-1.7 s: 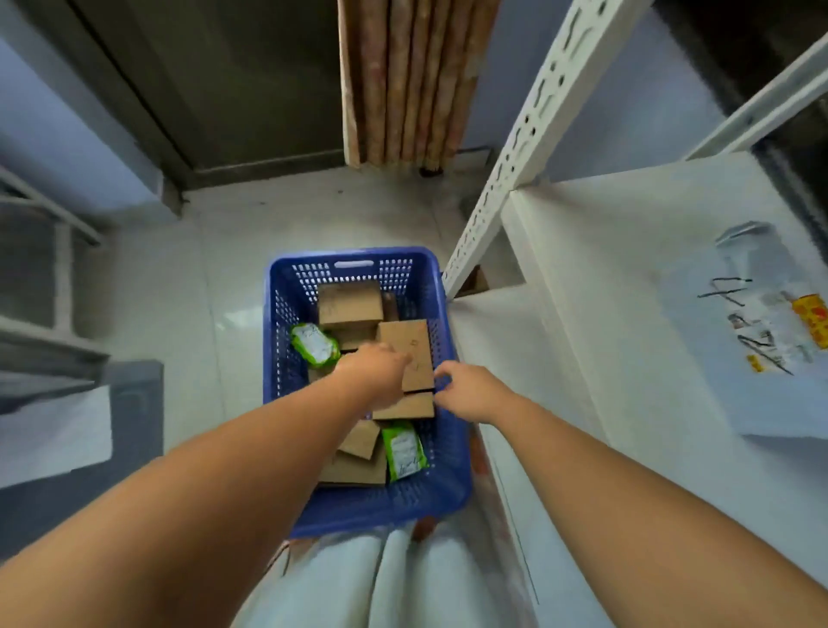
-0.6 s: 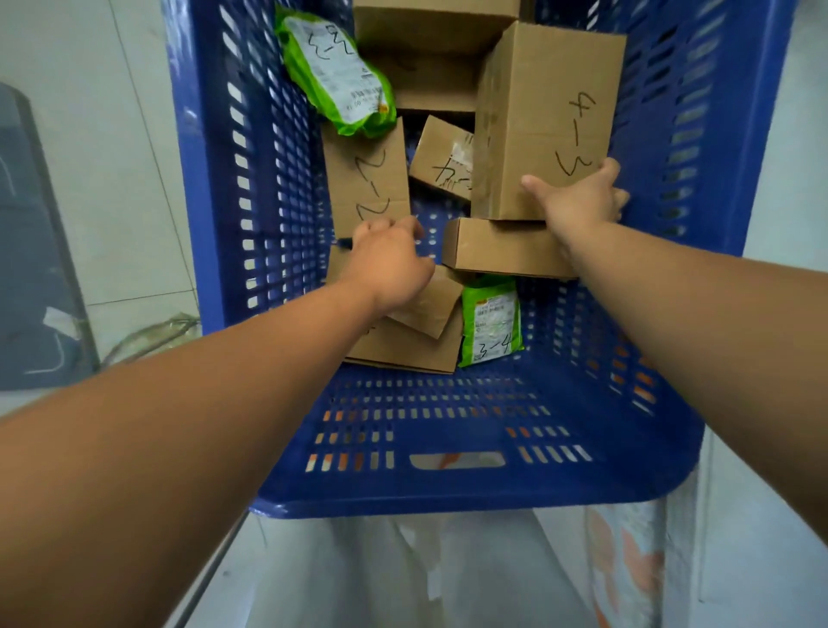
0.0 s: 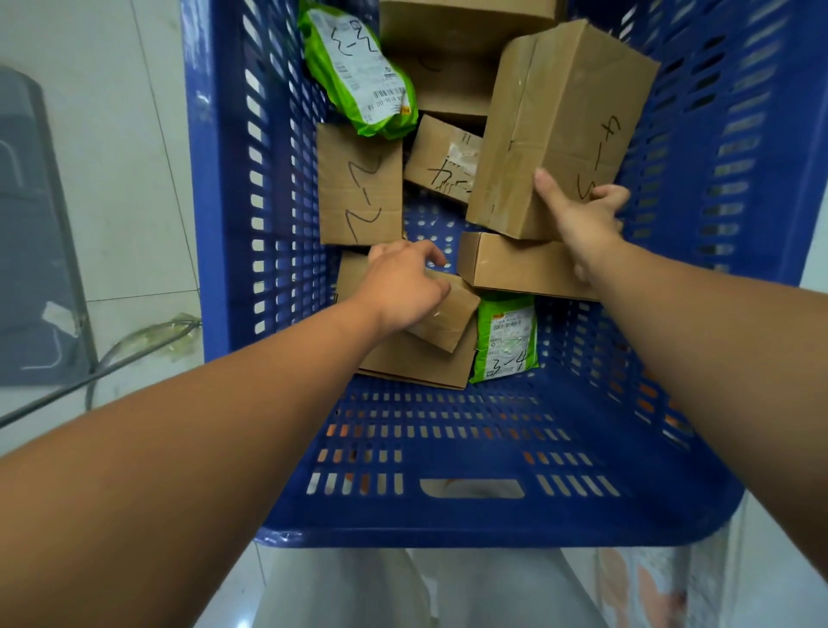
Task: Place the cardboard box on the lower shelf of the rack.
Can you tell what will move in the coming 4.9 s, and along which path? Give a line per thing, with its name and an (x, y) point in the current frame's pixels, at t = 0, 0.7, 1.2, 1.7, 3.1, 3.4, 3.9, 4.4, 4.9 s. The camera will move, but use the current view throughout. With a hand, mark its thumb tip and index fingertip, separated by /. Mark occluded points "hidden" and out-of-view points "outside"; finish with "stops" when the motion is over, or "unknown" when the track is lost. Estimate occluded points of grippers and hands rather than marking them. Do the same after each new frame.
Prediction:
large cardboard box marked 4-3: (559, 132) (547, 107) (561, 284) hidden hidden hidden hidden hidden hidden
left hand: (442, 276)/(448, 254) (454, 205)/(465, 106) (471, 352)/(577, 155) unknown
right hand: (532, 172)/(588, 191) (482, 202)/(610, 114) (554, 405)/(594, 166) unknown

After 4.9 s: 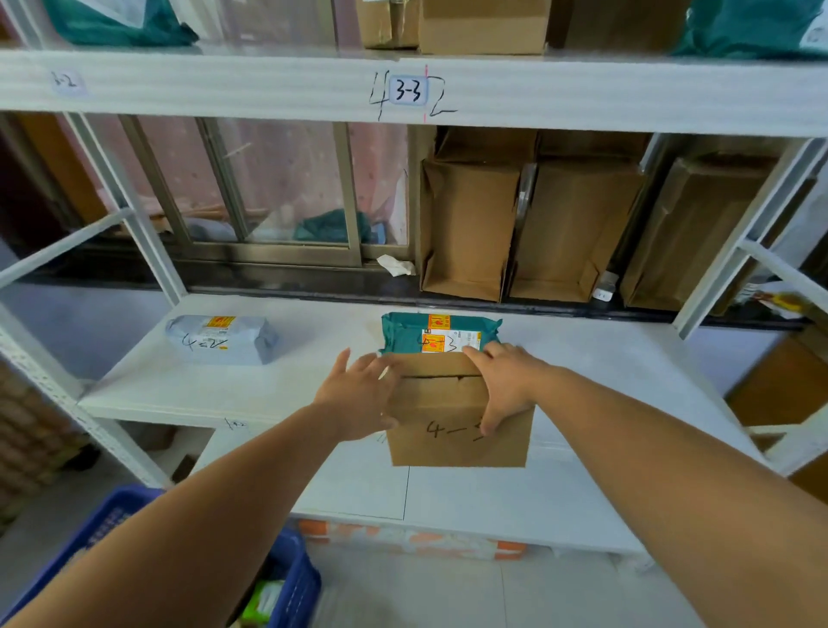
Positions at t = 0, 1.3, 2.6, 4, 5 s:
large cardboard box marked 4-3: (458, 412) (442, 383) (447, 350) (451, 337) (451, 337)
left hand: (402, 415)/(408, 357) (424, 378)/(428, 349) (431, 346)/(433, 316) (91, 547)/(86, 551) outside
right hand: (475, 427)/(463, 341) (474, 374)/(453, 330) (471, 339)/(455, 300) (210, 476)/(204, 472) (205, 558)/(204, 553)

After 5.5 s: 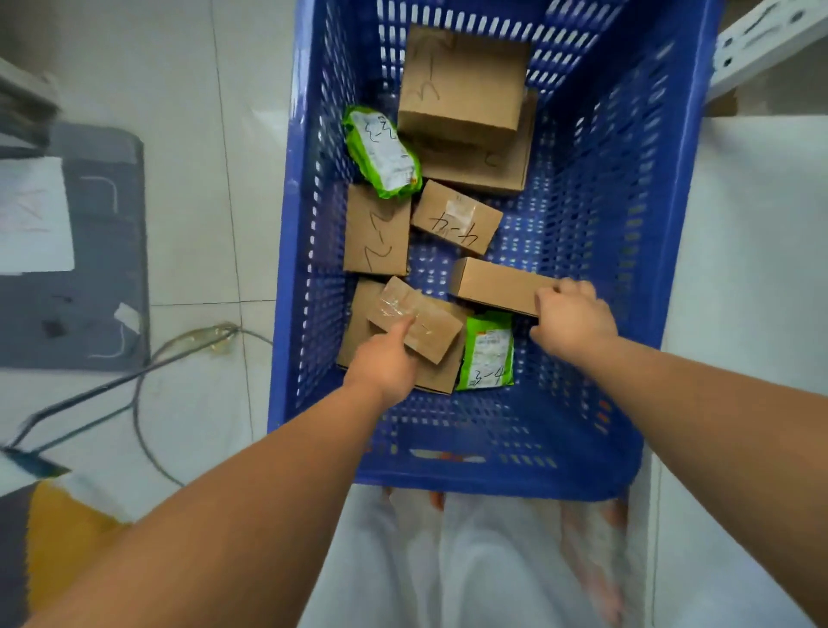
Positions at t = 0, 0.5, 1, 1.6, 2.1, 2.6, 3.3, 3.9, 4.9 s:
flat cardboard box marked 4-3: (507, 287) (502, 287) (508, 262) (607, 279) hidden hidden hidden hidden hidden
left hand: (408, 356)/(408, 308) (404, 352)/(398, 327) (408, 338)/(393, 297) (468, 300)/(459, 126) unknown
right hand: (538, 324)/(545, 300) (489, 305)/(490, 250) (516, 234)/(533, 205) outside/(812, 186) unknown

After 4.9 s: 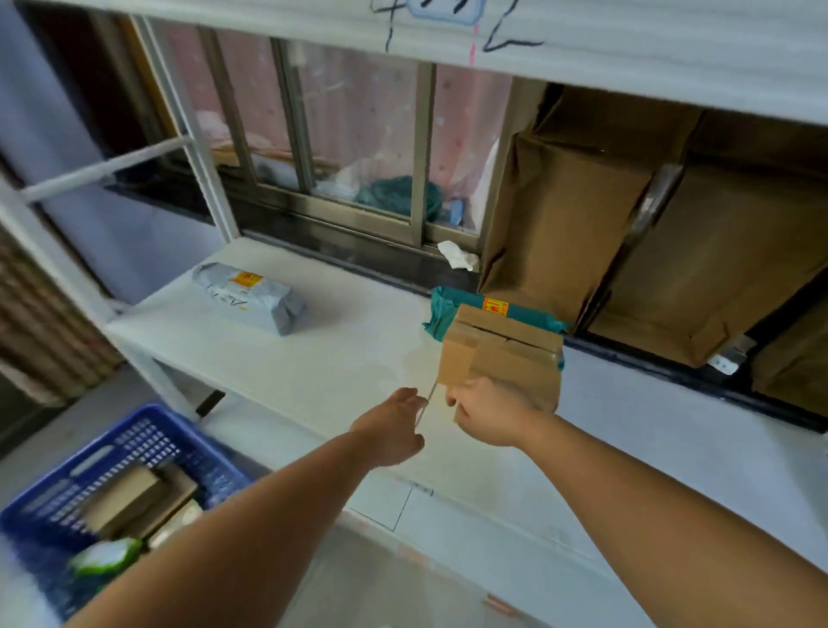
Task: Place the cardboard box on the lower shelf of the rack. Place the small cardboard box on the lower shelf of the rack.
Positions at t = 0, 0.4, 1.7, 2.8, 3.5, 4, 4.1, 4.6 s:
small taped cardboard box with shipping label: (185, 599) (185, 599) (185, 599) (177, 603) (198, 586) (160, 551) (141, 539) (80, 444)
left hand: (419, 434)/(425, 394) (245, 533)/(245, 523) outside (189, 616)/outside (167, 612)/(142, 613) (136, 569)/(99, 554) (126, 544)/(87, 553) (81, 475)/(66, 472)
right hand: (461, 404)/(447, 395) (302, 485)/(291, 474) (14, 607)/(28, 587) (188, 616)/(177, 569) (189, 592)/(203, 571) (151, 544)/(158, 547) (140, 534)/(149, 536) (56, 482)/(88, 474)

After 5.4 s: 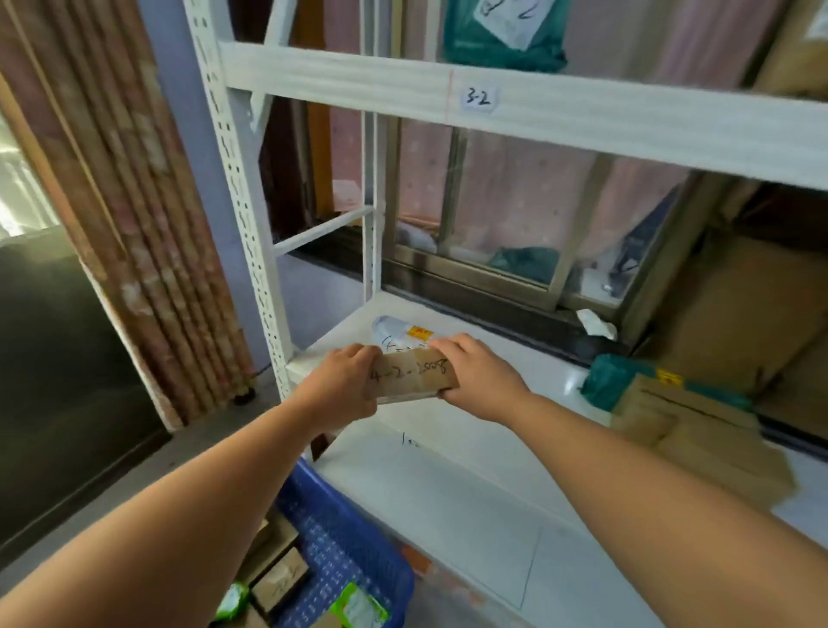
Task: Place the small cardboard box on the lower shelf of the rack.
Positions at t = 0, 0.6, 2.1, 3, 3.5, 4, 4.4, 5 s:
small taped cardboard box with shipping label: (411, 373) (777, 440) (672, 464) (434, 406) (413, 397) (413, 396) (410, 392) (433, 395)
left hand: (378, 396)/(385, 351) (704, 443)/(703, 368) (623, 469)/(621, 427) (394, 400)/(409, 382) (379, 408)/(384, 392) (387, 407)/(386, 389) (375, 394)/(374, 399) (419, 377)/(405, 378)
right hand: (438, 387)/(429, 335) (802, 460)/(783, 389) (705, 490)/(694, 447) (445, 423)/(442, 400) (434, 423)/(431, 413) (428, 432)/(417, 397) (424, 426)/(415, 390) (425, 435)/(472, 396)

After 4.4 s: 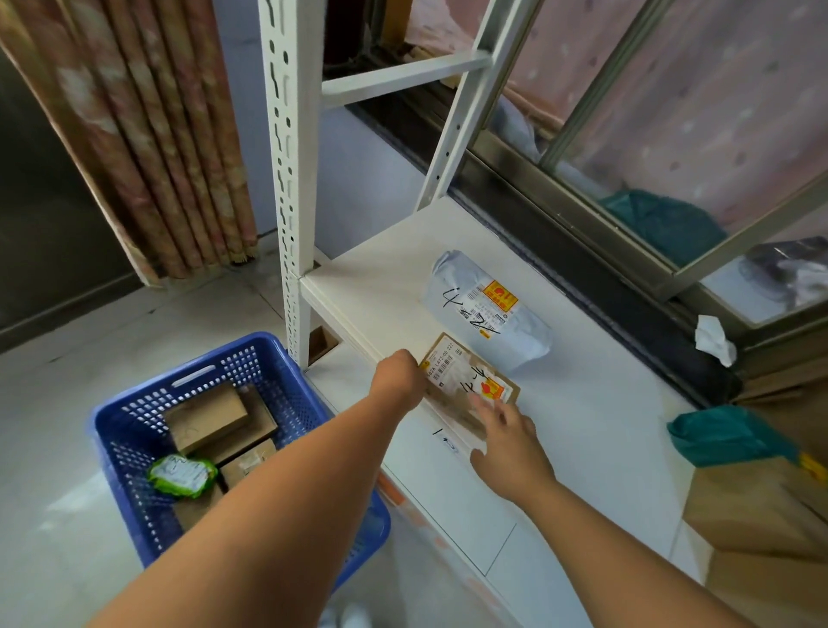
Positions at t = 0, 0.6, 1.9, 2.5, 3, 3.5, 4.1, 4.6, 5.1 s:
small taped cardboard box with shipping label: (466, 385) (501, 408) outside outside outside outside outside outside outside
left hand: (414, 366)/(409, 368) (490, 377)/(468, 370) outside outside outside outside outside outside outside
right hand: (474, 442)/(473, 384) (474, 458)/(545, 413) outside outside outside outside outside outside outside

